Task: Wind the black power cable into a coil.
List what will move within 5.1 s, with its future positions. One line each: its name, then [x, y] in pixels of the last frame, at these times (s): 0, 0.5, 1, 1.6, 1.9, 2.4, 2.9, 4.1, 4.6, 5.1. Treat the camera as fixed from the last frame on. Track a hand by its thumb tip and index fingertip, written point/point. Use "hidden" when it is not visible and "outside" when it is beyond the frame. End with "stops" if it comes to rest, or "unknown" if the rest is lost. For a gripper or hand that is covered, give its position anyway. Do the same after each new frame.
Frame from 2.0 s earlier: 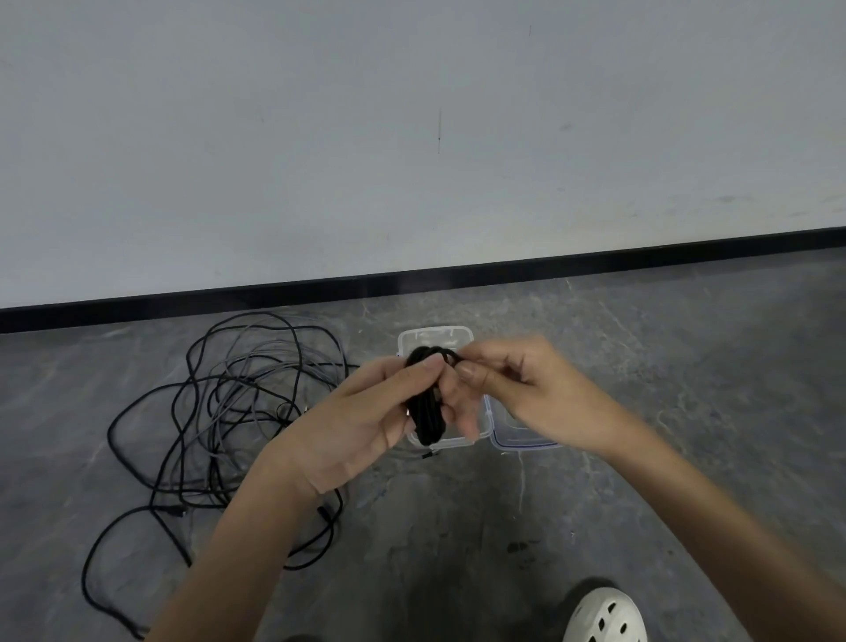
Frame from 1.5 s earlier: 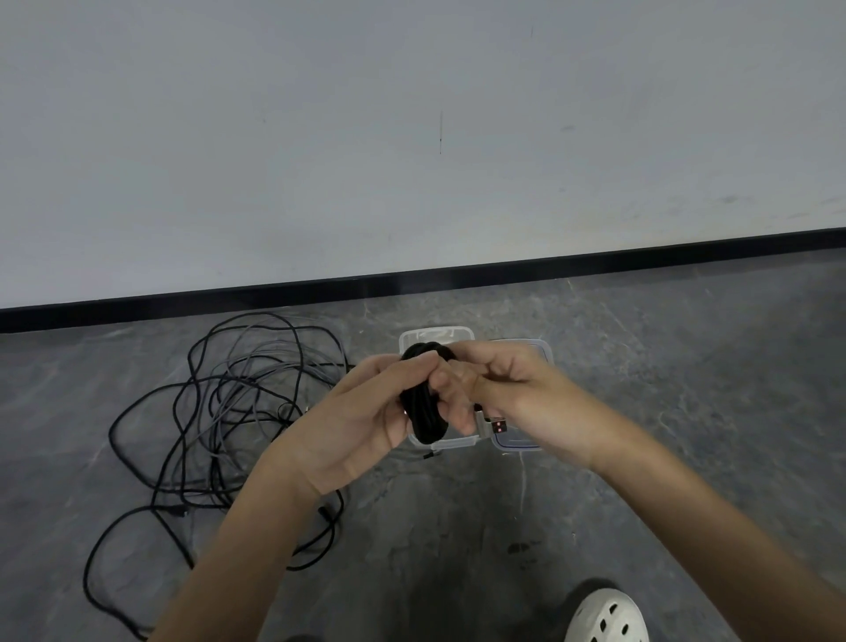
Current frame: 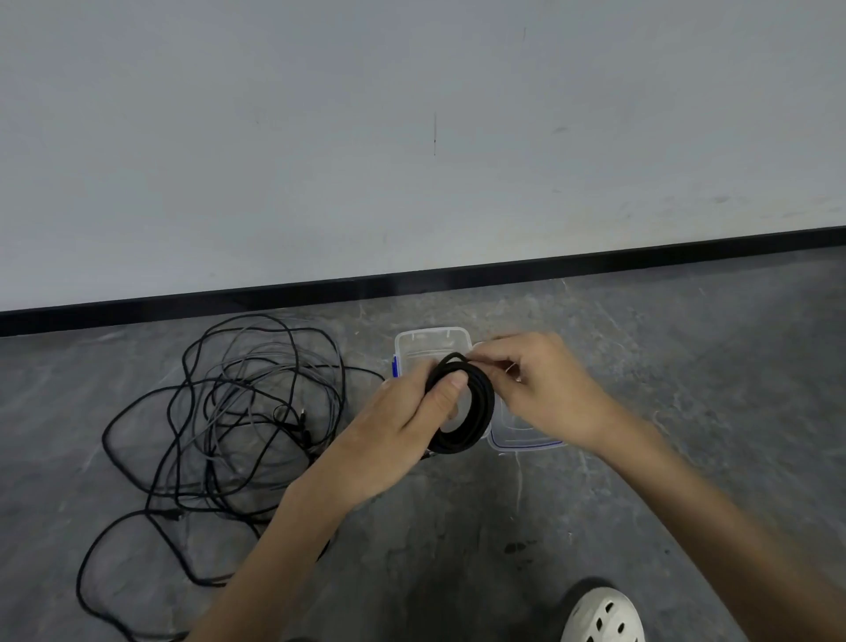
black cable with silver plugs: [459, 404] [439, 399] [447, 399] [445, 389] [435, 379] [403, 380] [419, 362] [436, 377] stops
left hand: [461, 374]/[461, 403] [434, 353]/[434, 400] [437, 347]/[433, 406] [430, 348]/[438, 387] [420, 343]/[425, 386] [397, 342]/[394, 370] [399, 325]/[408, 357] [418, 341]/[432, 377] [424, 347]/[419, 383] [419, 340]/[425, 381]
right hand: [471, 367]/[457, 380] [459, 354]/[444, 370] [456, 361]/[441, 376] [446, 348]/[429, 364] [426, 405]/[410, 369] [447, 373]/[451, 392] [511, 292]/[499, 325] [417, 403]/[407, 393] [418, 388]/[414, 402] [418, 383]/[437, 331]

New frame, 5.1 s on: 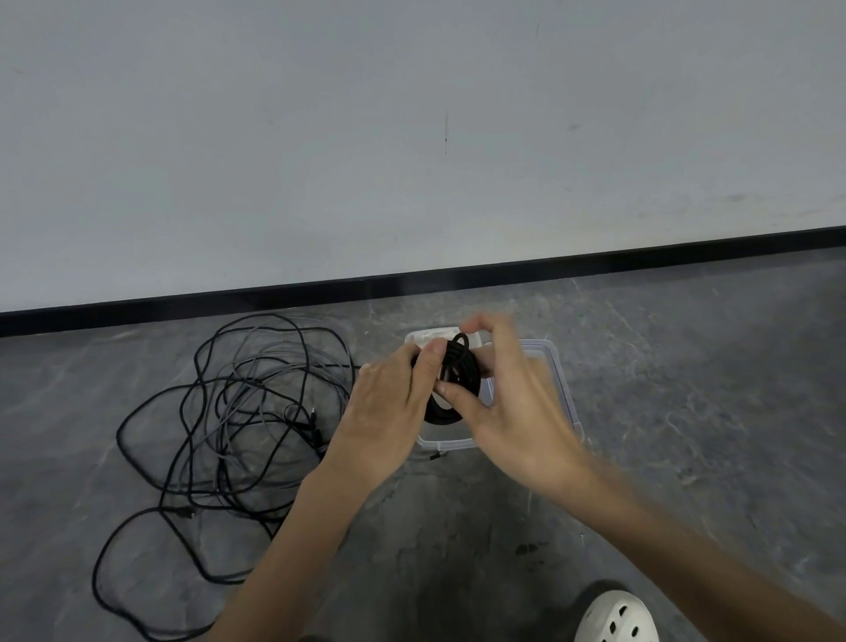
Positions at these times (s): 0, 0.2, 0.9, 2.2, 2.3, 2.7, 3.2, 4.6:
black cable with silver plugs: [453, 379] [449, 380] [443, 373] [436, 372] [435, 373] [429, 377] [423, 362] [414, 360]
left hand: [438, 339]/[443, 381] [436, 340]/[437, 381] [435, 340]/[437, 362] [425, 327]/[433, 332] [425, 326]/[435, 328] [430, 329]/[427, 335] [404, 315]/[417, 353] [380, 313]/[409, 353]
right hand: [436, 383]/[455, 331] [434, 380]/[451, 329] [445, 379]/[454, 372] [451, 368]/[447, 362] [452, 369]/[448, 372] [454, 369]/[445, 391] [458, 359]/[445, 364] [439, 357]/[420, 347]

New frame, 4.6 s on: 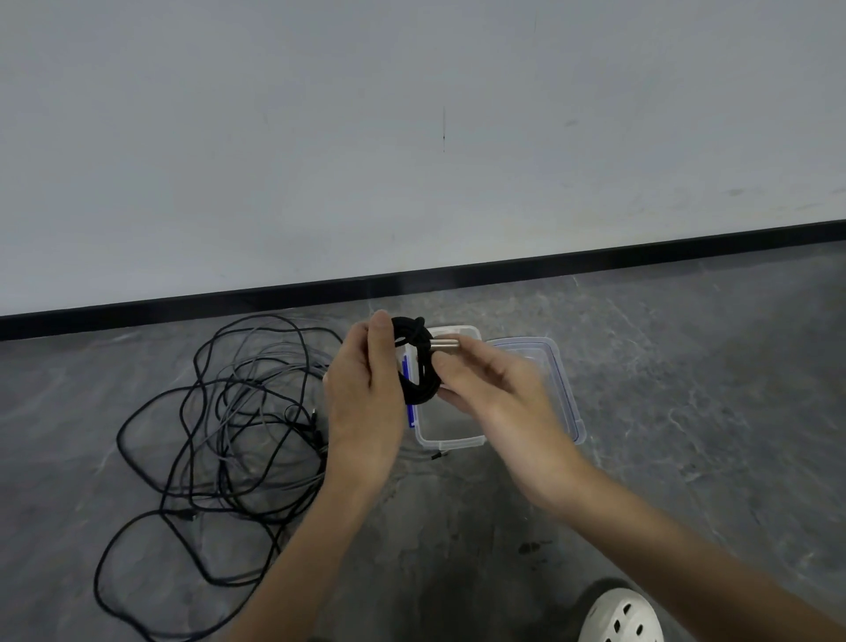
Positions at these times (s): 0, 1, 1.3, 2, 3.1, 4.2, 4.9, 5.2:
black cable with silver plugs: [414, 360] [432, 359] [446, 351] [433, 351] [433, 350] [443, 378] [438, 392] [438, 401]
left hand: [379, 313]/[408, 352] [401, 322]/[434, 348] [422, 335]/[429, 336] [409, 343]/[422, 329] [414, 352]/[418, 334] [445, 376]/[447, 347] [426, 387]/[436, 357] [424, 393]/[430, 370]
right hand: [439, 357]/[420, 346] [445, 371]/[439, 350] [460, 362]/[453, 346] [448, 380]/[450, 343] [453, 359]/[478, 297] [468, 357]/[444, 347] [456, 367]/[445, 360] [444, 379]/[426, 373]

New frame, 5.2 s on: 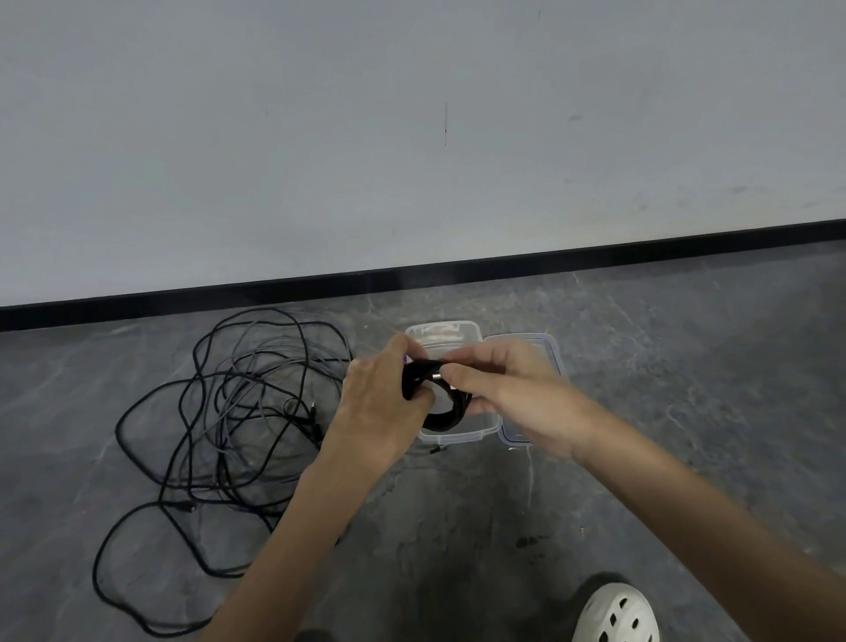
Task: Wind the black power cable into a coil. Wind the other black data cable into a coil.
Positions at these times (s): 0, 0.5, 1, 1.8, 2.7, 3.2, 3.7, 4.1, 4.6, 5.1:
black cable with silver plugs: [438, 393] [444, 392] [452, 383] [441, 470] stops
left hand: [424, 385]/[430, 362] [452, 384]/[425, 392] [438, 381]/[433, 371] [428, 463]/[427, 458] [433, 487]/[432, 471] [437, 490]/[433, 463] [435, 487]/[430, 458] [433, 482]/[419, 458] [341, 465]/[343, 455] [274, 490]/[272, 466]
right hand: [444, 371]/[426, 365] [464, 370]/[443, 368] [474, 368]/[463, 368] [452, 462]/[453, 461] [445, 491]/[444, 466] [446, 500]/[448, 463] [442, 497]/[445, 460] [436, 493]/[439, 459] [365, 456]/[368, 451] [305, 469]/[297, 463]

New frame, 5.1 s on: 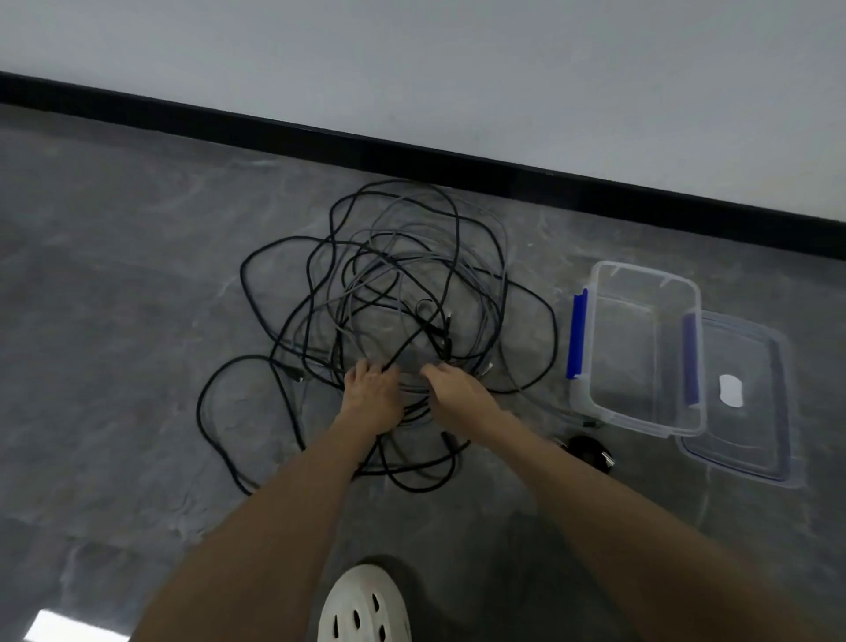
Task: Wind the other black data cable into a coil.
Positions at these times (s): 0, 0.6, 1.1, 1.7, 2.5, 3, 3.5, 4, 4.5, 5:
thick black cable with black plugs: [397, 351] [434, 329] [499, 260] [531, 153] [489, 471] [481, 412] [456, 268] outside outside hidden
left hand: [392, 395]/[393, 367] [427, 340]/[439, 318] [391, 324]/[390, 329] [479, 203]/[491, 244] [439, 499]/[436, 479] [467, 459]/[447, 457] outside/[540, 20] unknown
right hand: [436, 387]/[425, 376] [441, 306]/[428, 312] [597, 85]/[575, 90] [741, 167]/[655, 189] [517, 424]/[511, 449] [550, 365]/[530, 372] [592, 465]/[579, 460] outside unknown

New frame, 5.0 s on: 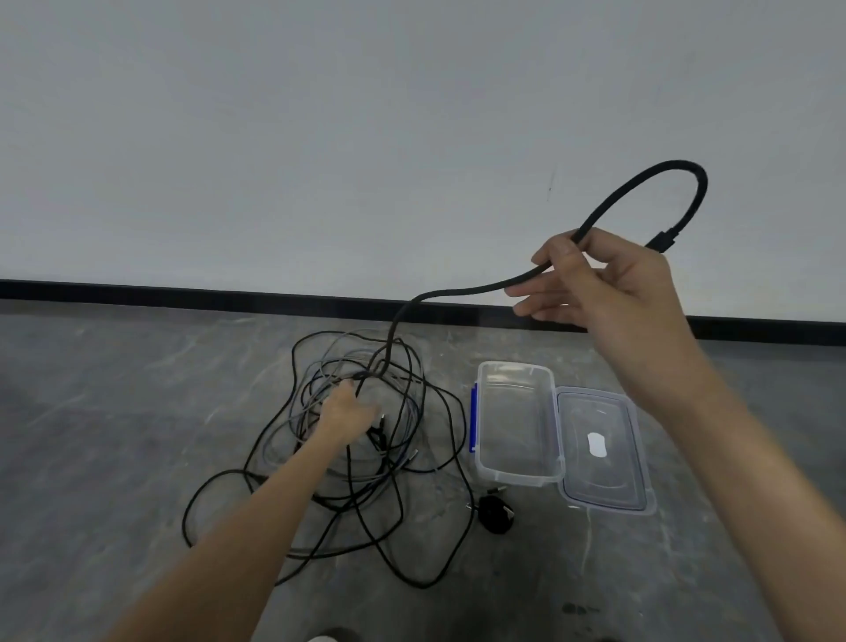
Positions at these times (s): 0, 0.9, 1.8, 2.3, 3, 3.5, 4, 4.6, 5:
thick black cable with black plugs: [496, 286] [470, 308] [481, 361] [466, 361] [498, 333] [530, 360] [515, 325] [462, 366] [451, 409]
left hand: [378, 402]/[349, 380] [386, 406]/[398, 411] [456, 350]/[460, 342] [444, 356]/[467, 367] [487, 367]/[512, 400] [495, 404]/[498, 406] [477, 351]/[504, 383] [451, 327]/[479, 332] [430, 338]/[455, 331]
right hand: [554, 240]/[534, 266] [567, 304]/[550, 313] [497, 345]/[470, 351] [466, 367]/[444, 376] [491, 363]/[479, 369] [542, 320]/[544, 298] [543, 320]/[514, 329] [453, 380]/[470, 432] [445, 424]/[449, 447]

